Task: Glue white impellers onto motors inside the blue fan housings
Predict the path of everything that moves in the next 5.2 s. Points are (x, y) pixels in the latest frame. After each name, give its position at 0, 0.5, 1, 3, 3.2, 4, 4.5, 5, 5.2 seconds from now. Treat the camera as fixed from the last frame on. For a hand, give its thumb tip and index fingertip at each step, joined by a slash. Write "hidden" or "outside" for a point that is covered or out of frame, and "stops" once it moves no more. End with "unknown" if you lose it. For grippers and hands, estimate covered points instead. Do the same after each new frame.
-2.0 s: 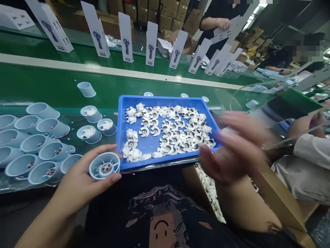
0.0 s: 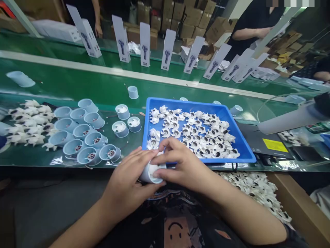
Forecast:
white glue dispenser with green cap: (296, 117) (296, 117) (296, 130) hidden (311, 123) stops
light blue fan housing: (152, 171) (128, 134) stops
light blue fan housing: (110, 153) (107, 145) (102, 135) (131, 153) (139, 156) (137, 158) (148, 157) (150, 161) (149, 164)
white impeller: (156, 170) (128, 132) stops
white impeller: hidden hidden hidden hidden hidden (179, 120) (148, 159) (148, 163) (147, 165)
left hand: (160, 173)/(158, 151) (122, 140)/(124, 128) (112, 138)/(103, 128) (142, 152)/(136, 143) (150, 160)/(143, 144) (145, 162)/(144, 143) (154, 158)/(154, 144) (152, 161)/(155, 148) (149, 166)/(147, 148)
right hand: (153, 173)/(149, 165) (204, 160)/(199, 151) (298, 128)/(318, 126) unknown

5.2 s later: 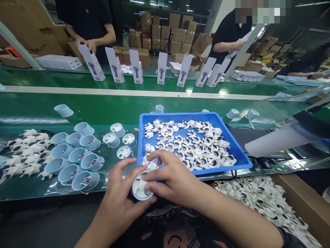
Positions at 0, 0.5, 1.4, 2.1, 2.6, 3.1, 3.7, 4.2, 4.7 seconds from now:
white glue dispenser with green cap: (286, 136) (286, 136) (280, 130) (305, 107) (299, 110) (293, 132) stops
light blue fan housing: (143, 187) (111, 162) hidden (109, 161) stops
light blue fan housing: (63, 110) (63, 110) hidden (246, 170) (232, 172) (164, 162) (159, 153) (158, 159) (156, 156)
white impeller: (142, 187) hidden hidden (108, 160) stops
left hand: (143, 188)/(140, 169) (113, 167)/(113, 156) unknown
right hand: (145, 188)/(143, 179) (199, 179)/(194, 174) (295, 138)/(291, 127) outside/(261, 82) outside/(272, 89) unknown

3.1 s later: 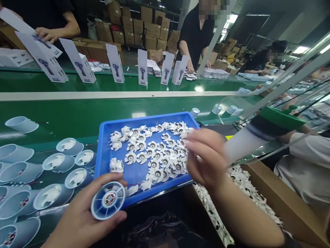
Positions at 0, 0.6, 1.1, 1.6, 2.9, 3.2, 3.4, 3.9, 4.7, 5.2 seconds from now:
white glue dispenser with green cap: (255, 136) (255, 136) (255, 136) (255, 136) (255, 136) (251, 124) (254, 130) hidden (303, 159) (251, 140)
light blue fan housing: (109, 200) (113, 181) (115, 187) (109, 185) (163, 115) stops
light blue fan housing: (22, 125) (22, 125) (22, 125) (22, 125) hidden hidden (60, 94) (179, 193) (172, 190) (91, 197)
left hand: (124, 207)/(119, 181) (125, 188)/(117, 170) (124, 193)/(124, 168) (120, 191)/(120, 165) unknown

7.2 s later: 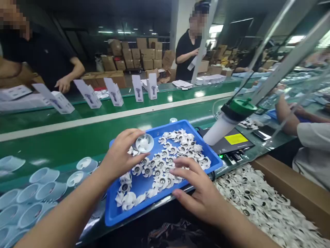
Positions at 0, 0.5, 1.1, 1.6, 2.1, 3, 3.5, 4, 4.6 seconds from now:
white glue dispenser with green cap: (227, 122) (227, 122) (227, 122) (235, 131) (243, 140) (223, 145) (225, 146) (216, 144) (216, 144)
light blue fan housing: (143, 144) (159, 161) (149, 124) (159, 126) stops
light blue fan housing: (11, 163) (11, 163) (11, 163) (11, 163) (60, 174) (177, 200) (177, 205) (97, 218) (91, 222)
white impeller: (143, 144) (155, 163) hidden hidden hidden hidden hidden hidden hidden
left hand: (149, 151)/(146, 135) (157, 168)/(158, 148) (155, 122)/(152, 119) (60, 162)/(55, 160) unknown
right hand: (172, 190)/(167, 176) (158, 185)/(159, 161) (188, 203)/(184, 202) unknown

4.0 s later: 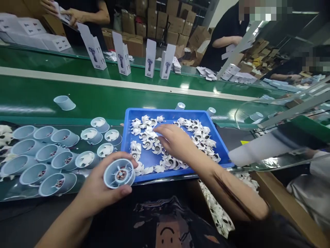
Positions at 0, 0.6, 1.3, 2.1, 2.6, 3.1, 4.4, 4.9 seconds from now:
white glue dispenser with green cap: (278, 141) (278, 141) (278, 141) (278, 141) (290, 140) outside outside (271, 132)
light blue fan housing: (120, 174) (108, 175) (125, 159) (172, 109) stops
light blue fan housing: (64, 103) (64, 103) (64, 103) (64, 103) (103, 89) (120, 167) (187, 184) (120, 193)
white impeller: hidden (146, 140) (124, 158) hidden hidden hidden hidden hidden
left hand: (129, 185)/(126, 160) (121, 181)/(113, 160) (141, 164)/(133, 145) unknown
right hand: (154, 137)/(155, 131) (142, 140)/(140, 140) (165, 183)/(171, 199) (248, 170)/(247, 164) (277, 143)/(290, 134) (329, 182)/(285, 144) outside/(302, 123) (150, 140)/(151, 134)

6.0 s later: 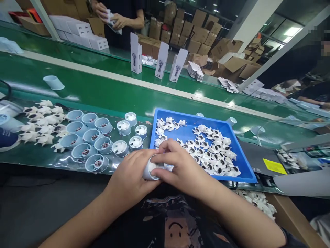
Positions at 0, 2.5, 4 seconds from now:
white glue dispenser with green cap: (304, 183) (313, 157) (319, 173)
light blue fan housing: (153, 168) (201, 108) (201, 108)
light blue fan housing: (54, 83) (155, 126) (158, 177)
left hand: (157, 170)/(156, 155) (134, 141)/(135, 120) (164, 185)/(155, 162)
right hand: (153, 170)/(150, 162) (319, 148)/(299, 141) (307, 168)/(287, 151)

